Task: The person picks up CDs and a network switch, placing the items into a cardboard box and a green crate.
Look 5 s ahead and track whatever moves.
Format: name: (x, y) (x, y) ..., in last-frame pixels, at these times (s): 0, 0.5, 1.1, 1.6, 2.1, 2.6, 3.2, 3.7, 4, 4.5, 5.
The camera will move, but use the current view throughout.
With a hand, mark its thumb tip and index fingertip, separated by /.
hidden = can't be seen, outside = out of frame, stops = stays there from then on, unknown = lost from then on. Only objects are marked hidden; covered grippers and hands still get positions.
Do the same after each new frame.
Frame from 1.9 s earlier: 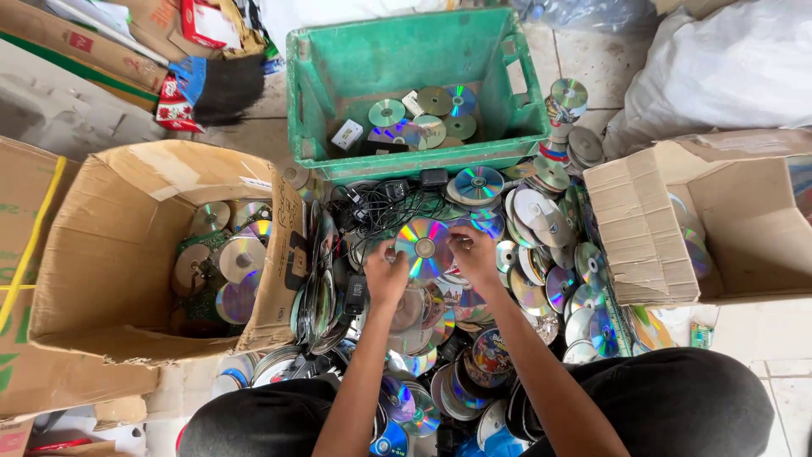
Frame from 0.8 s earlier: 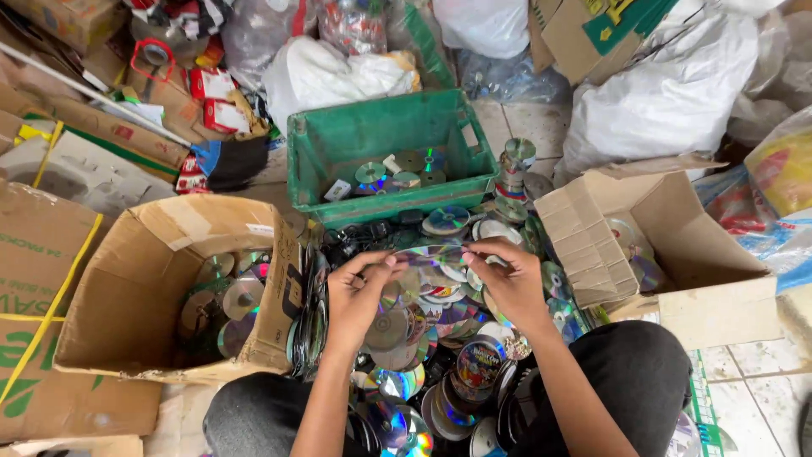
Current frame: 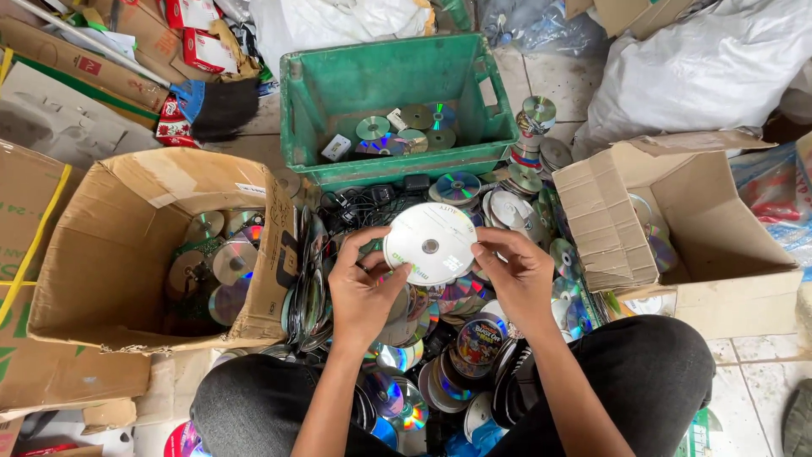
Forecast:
white Max-Pro DVD: (430, 245) (424, 257) (409, 265) (433, 241) (432, 254) (506, 230) (631, 271) (651, 261) (656, 249) stops
left hand: (407, 267)/(389, 231) (416, 268)/(389, 226) (394, 246)/(369, 226) (419, 261)/(394, 227) (413, 260)/(402, 232) (512, 231)/(500, 189) (684, 260)/(675, 225) (695, 245)/(671, 236) (688, 247)/(684, 246) (611, 231)/(617, 226) (390, 278)/(397, 264)
right hand: (475, 249)/(475, 233) (470, 248)/(473, 225) (431, 287)/(430, 244) (446, 267)/(450, 245) (455, 260)/(454, 249) (560, 246)/(571, 206) (718, 290)/(730, 274) (726, 279)/(711, 275) (716, 268)/(704, 265) (662, 232)/(648, 236) (493, 256)/(486, 252)

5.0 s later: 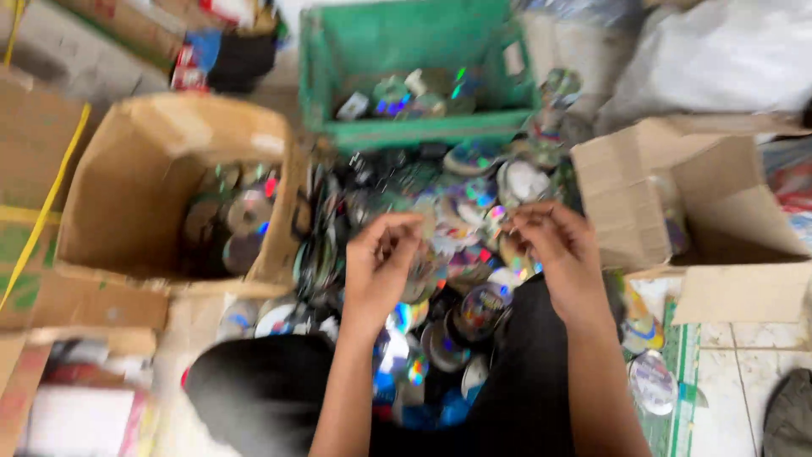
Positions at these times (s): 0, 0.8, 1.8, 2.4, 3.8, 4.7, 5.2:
left hand: (417, 237)/(425, 224) (417, 254)/(426, 244) (460, 254)/(463, 253) (453, 254)/(455, 253) (453, 239)/(452, 222) (435, 214)/(431, 192) (433, 214)/(427, 192)
right hand: (519, 223)/(512, 220) (445, 258)/(439, 251) (484, 225)/(481, 228) (481, 220)/(478, 227) (494, 218)/(500, 222) (487, 223)/(477, 216) (485, 221)/(475, 222)

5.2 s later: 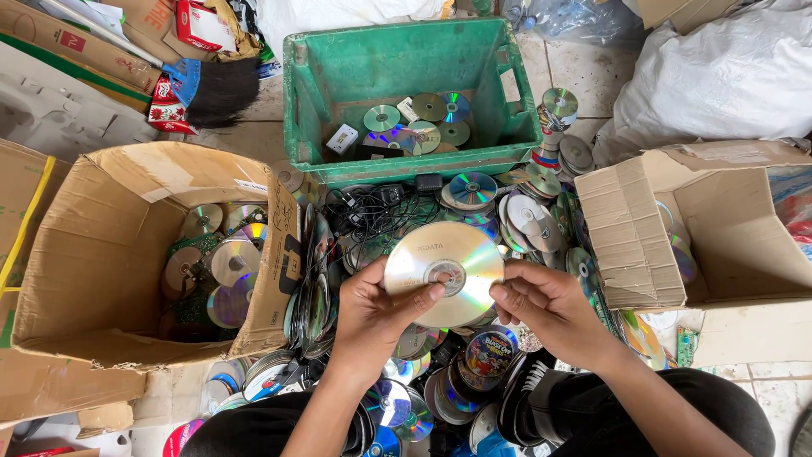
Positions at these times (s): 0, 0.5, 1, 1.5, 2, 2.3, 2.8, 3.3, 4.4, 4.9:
gold CD: (445, 275) (437, 269) (386, 254) (281, 254) (233, 289) (226, 296) (249, 293) (249, 293) hidden hidden
left hand: (439, 292)/(430, 260) (429, 284)/(422, 253) (345, 283)/(337, 255) (198, 298)/(191, 277) (120, 325)/(129, 318) (135, 320)/(144, 311) (177, 294)/(195, 292) (363, 287)/(369, 280) (446, 276)/(448, 272) (470, 252)/(471, 254)
right hand: (498, 294)/(486, 291) (489, 285)/(486, 294) (439, 281)/(420, 275) (344, 286)/(337, 290) (205, 296)/(195, 295) (197, 303)/(188, 298) (221, 299)/(221, 299) (382, 278)/(385, 288) (473, 267)/(470, 262) (477, 250)/(478, 253)

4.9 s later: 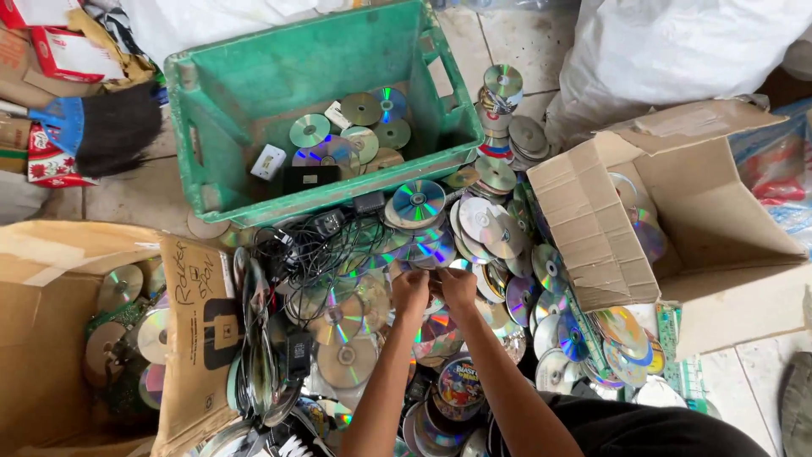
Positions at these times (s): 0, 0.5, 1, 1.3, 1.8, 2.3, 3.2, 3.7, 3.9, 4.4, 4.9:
white video CD with blue lettering: (431, 269) (435, 274) (402, 322) (383, 419) outside (369, 396) outside outside outside outside outside
left hand: (425, 274)/(428, 274) (414, 277)/(418, 290) (377, 324)/(372, 346) (296, 430)/(349, 396) outside/(343, 422) outside/(324, 426) outside/(351, 433) outside/(323, 438) outside/(329, 447) outside/(328, 443) outside/(320, 423)
right hand: (433, 269)/(435, 271) (445, 286)/(438, 294) (438, 351)/(441, 372) (437, 446)/outside (471, 439)/(430, 450) (439, 453)/(425, 407) (456, 449)/(423, 428) outside/(414, 372) outside/(415, 374) outside/(418, 368) outside/(409, 374)

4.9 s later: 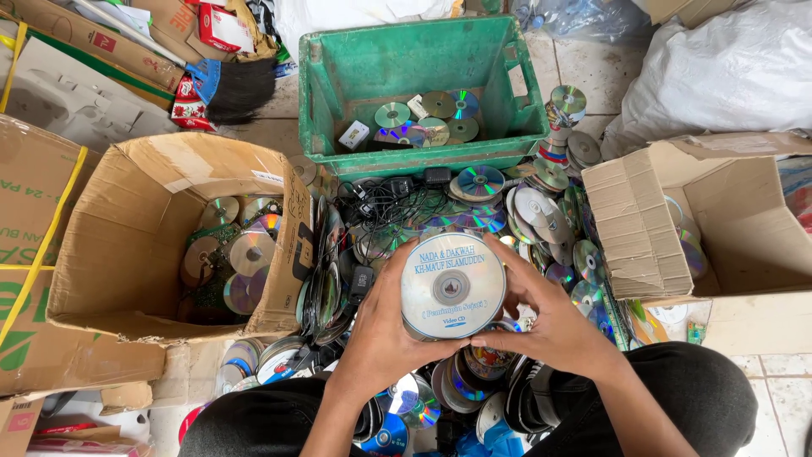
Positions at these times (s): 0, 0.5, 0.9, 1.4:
white video CD with blue lettering: (452, 287) (447, 253) (436, 200) (427, 154)
left hand: (469, 343)/(423, 246) (466, 297)/(404, 211) (444, 228)/(402, 186) (422, 170)/(402, 158)
right hand: (472, 343)/(484, 238) (478, 280)/(479, 238) (465, 218)/(459, 211) (448, 165)/(445, 166)

